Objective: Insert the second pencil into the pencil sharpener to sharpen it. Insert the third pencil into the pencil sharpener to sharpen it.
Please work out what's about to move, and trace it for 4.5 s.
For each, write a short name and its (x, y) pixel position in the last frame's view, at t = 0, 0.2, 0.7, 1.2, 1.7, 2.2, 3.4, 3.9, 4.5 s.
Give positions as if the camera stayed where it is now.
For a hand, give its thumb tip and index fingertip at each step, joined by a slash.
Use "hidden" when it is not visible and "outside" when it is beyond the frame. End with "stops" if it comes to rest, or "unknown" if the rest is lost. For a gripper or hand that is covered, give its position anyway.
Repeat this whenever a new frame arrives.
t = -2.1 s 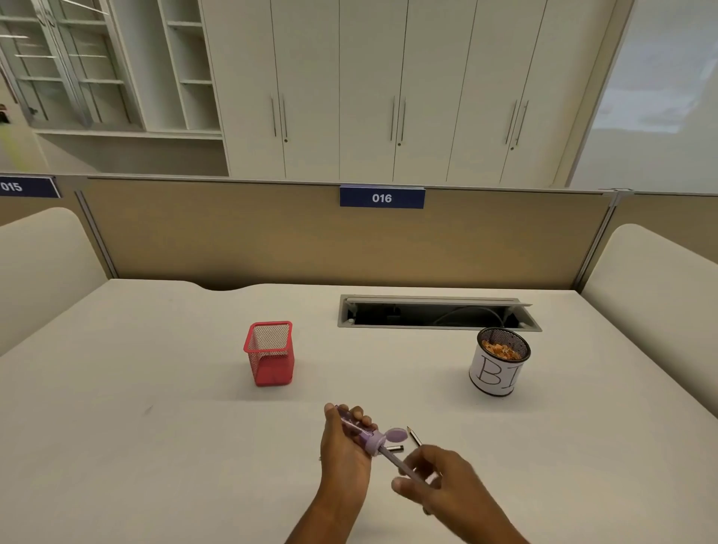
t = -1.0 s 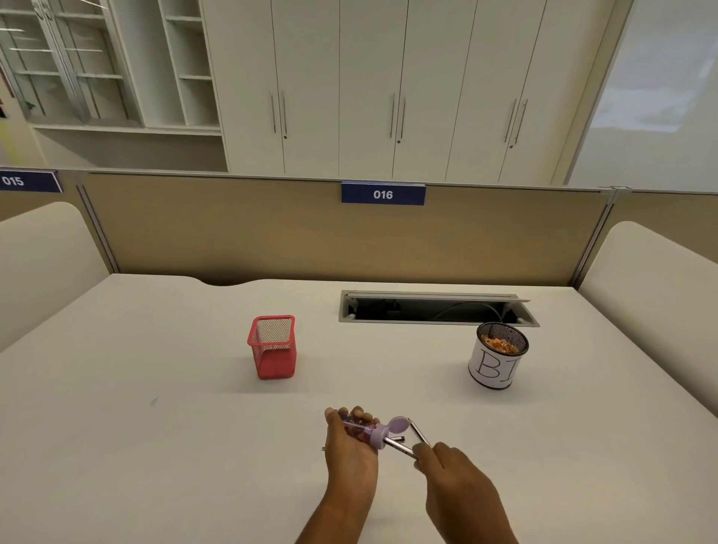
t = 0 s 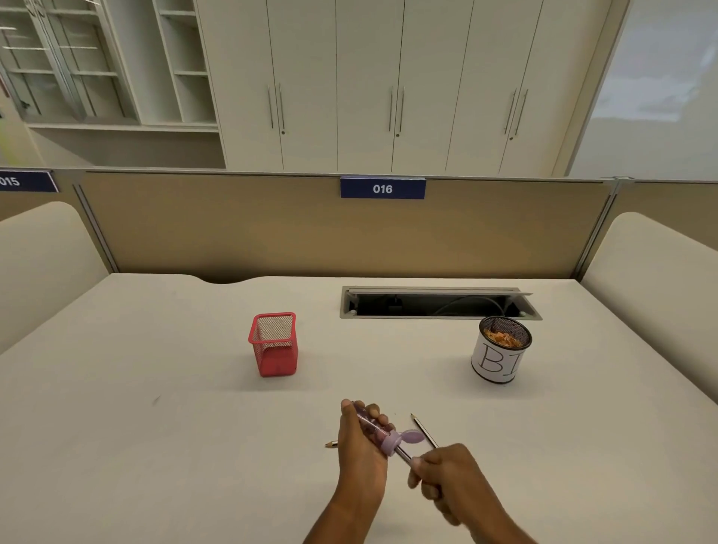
purple pencil sharpener: (383, 435) (383, 431) (376, 427) (345, 414) (325, 436) (323, 448) (314, 455) (317, 442) (334, 438)
striped dark pencil: (429, 482) (424, 467) (415, 441) hidden hidden (470, 452) (449, 445) stops
striped dark pencil: (334, 444) (334, 444) (334, 444) (334, 444) (334, 444) (334, 444) (366, 444) (400, 456) (404, 458)
left hand: (350, 397)/(370, 408) (352, 392)/(373, 404) (341, 394)/(360, 402) (312, 387)/(329, 394) (299, 417)/(306, 425) (299, 434)/(303, 440) (293, 443)/(293, 449) (283, 433)/(295, 434) (304, 433)/(329, 434)

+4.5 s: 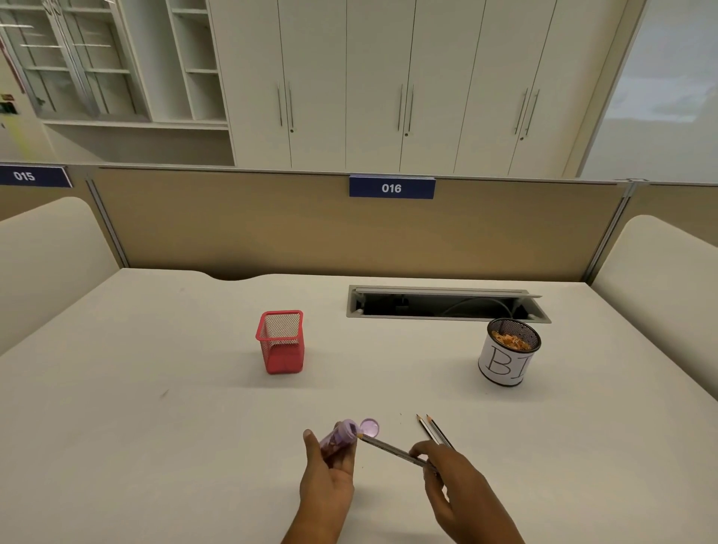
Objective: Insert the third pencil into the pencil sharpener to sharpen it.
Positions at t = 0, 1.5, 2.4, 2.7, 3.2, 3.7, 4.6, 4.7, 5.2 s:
purple pencil sharpener: (340, 436) (363, 446) (368, 443) (367, 441) (375, 431) (385, 422) (380, 438) stops
striped dark pencil: (413, 459) (429, 489) (426, 482) (422, 475) (421, 470) (441, 455) (436, 490) (435, 482) (432, 473)
left hand: (310, 431)/(335, 433) (321, 407)/(352, 420) (349, 410)/(348, 414) (347, 407)/(346, 413) (354, 390)/(355, 401) (347, 384)/(369, 390) (360, 396)/(371, 405) (363, 396)/(369, 404) (352, 394)/(367, 416)
right hand: (425, 476)/(407, 464) (411, 469)/(412, 499) (407, 467)/(411, 495) (399, 467)/(404, 478) (397, 464)/(396, 486) (420, 442)/(413, 457) (408, 491)/(410, 485) (408, 478)/(410, 473) (410, 455)/(402, 476)

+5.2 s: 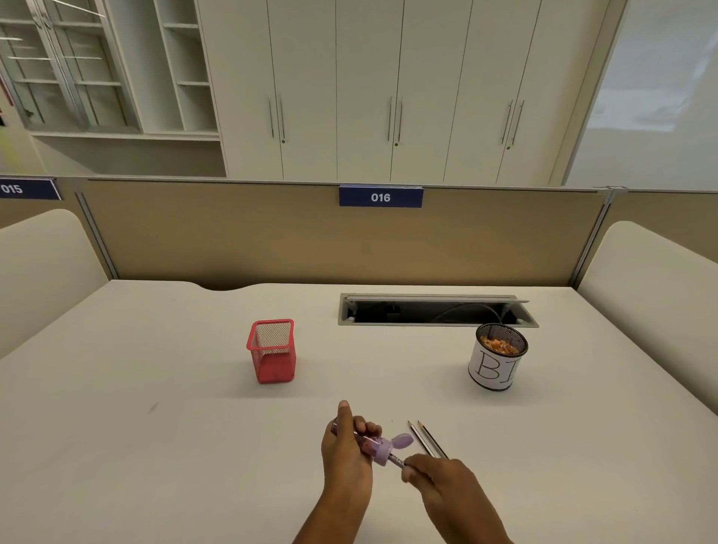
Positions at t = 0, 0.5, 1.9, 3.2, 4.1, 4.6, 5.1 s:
purple pencil sharpener: (372, 445) (368, 452) (372, 420) (365, 423) (369, 416) (375, 406) (374, 411)
striped dark pencil: (416, 474) (411, 499) (415, 442) (409, 438) (409, 446) (414, 435) (417, 447)
left hand: (343, 401)/(357, 423) (346, 403)/(355, 431) (341, 383)/(359, 400) (333, 392)/(346, 406) (346, 374)/(353, 393) (347, 365)/(361, 383) (347, 368)/(357, 387)
right hand: (400, 461)/(392, 482) (390, 482)/(390, 500) (393, 476)/(399, 456) (411, 440)/(415, 458) (397, 434)/(402, 443) (407, 431)/(406, 458) (398, 424)/(400, 436)

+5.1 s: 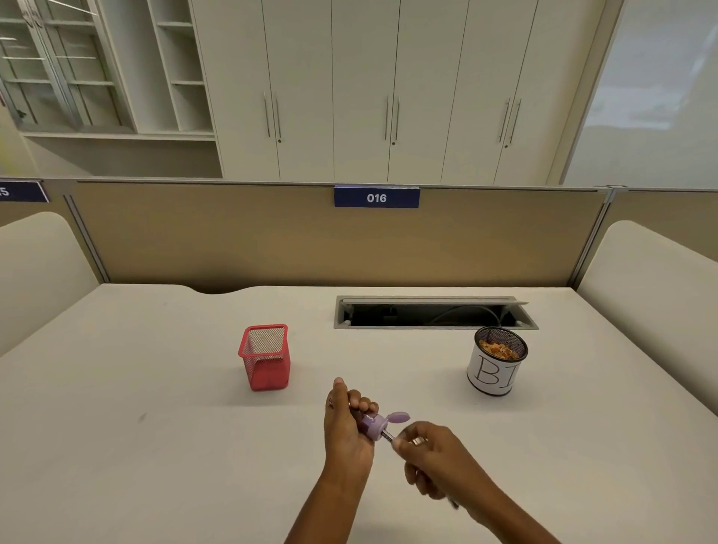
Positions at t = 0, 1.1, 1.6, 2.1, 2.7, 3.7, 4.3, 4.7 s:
purple pencil sharpener: (369, 422) (370, 425) (364, 432) (366, 437) (371, 439) (375, 438) (374, 433) (375, 423)
striped dark pencil: (414, 461) (415, 463) (409, 463) (408, 472) (412, 488) (411, 460) (423, 476) (420, 445)
left hand: (341, 377)/(351, 397) (343, 380)/(352, 401) (334, 388)/(347, 411) (335, 391)/(346, 414) (346, 388)/(355, 410) (347, 394)/(360, 414) (346, 386)/(355, 406) (343, 385)/(359, 403)
right hand: (394, 437)/(396, 449) (398, 425)/(401, 426) (405, 455)/(406, 486) (392, 461)/(402, 464) (402, 472)/(404, 498) (398, 487)/(402, 492) (390, 445)/(384, 444) (388, 494)/(408, 482)

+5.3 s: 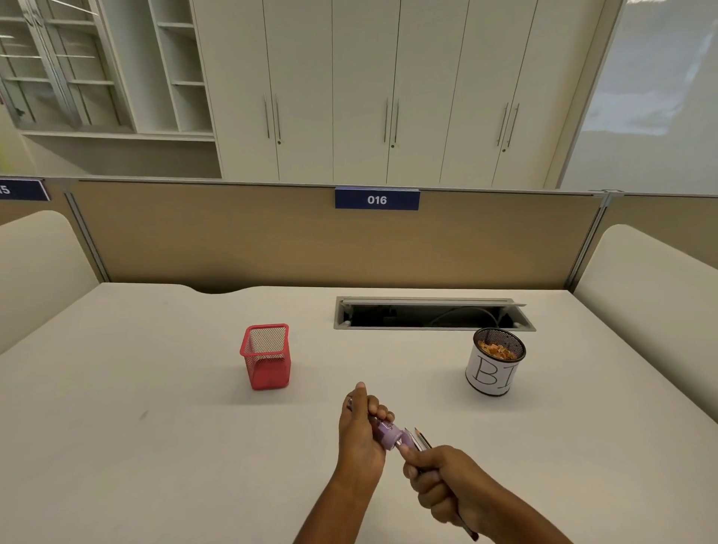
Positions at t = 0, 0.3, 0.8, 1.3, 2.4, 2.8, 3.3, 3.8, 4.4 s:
purple pencil sharpener: (383, 430) (382, 435) (378, 433) (378, 430) (350, 447) (362, 448) (375, 450) (370, 440) (378, 440)
striped dark pencil: (432, 485) (423, 466) (422, 449) (424, 467) (437, 454) (435, 459) (433, 458) (442, 467) (427, 455)
left hand: (362, 384)/(369, 405) (356, 393)/(365, 413) (346, 398)/(361, 415) (352, 389)/(363, 410) (325, 432)/(329, 434) (351, 432)/(345, 432) (363, 429)/(362, 434) (349, 421)/(352, 425) (346, 409)/(362, 420)
right hand: (399, 451)/(419, 474) (408, 426)/(417, 457) (414, 452)/(403, 447) (406, 447)/(409, 474) (432, 456)/(417, 448) (422, 460)/(410, 452) (431, 464)/(408, 441) (427, 483)/(419, 457) (429, 437)/(425, 457)

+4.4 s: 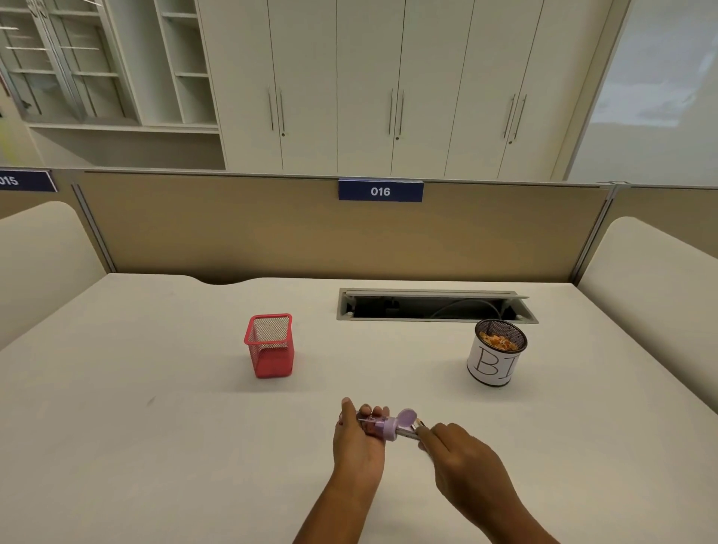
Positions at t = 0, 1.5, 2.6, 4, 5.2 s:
purple pencil sharpener: (379, 426) (391, 413) (391, 434) (388, 430) (337, 425)
striped dark pencil: (426, 441) (442, 460) (443, 475) (435, 459) (456, 479)
left hand: (348, 397)/(363, 406) (363, 371)/(374, 389) (366, 392)/(374, 407) (361, 391)/(370, 405) (312, 395)/(318, 409)
right hand: (429, 423)/(425, 444) (423, 442)/(426, 453) (412, 435)/(416, 457) (420, 457)/(413, 451) (442, 465)/(439, 485)

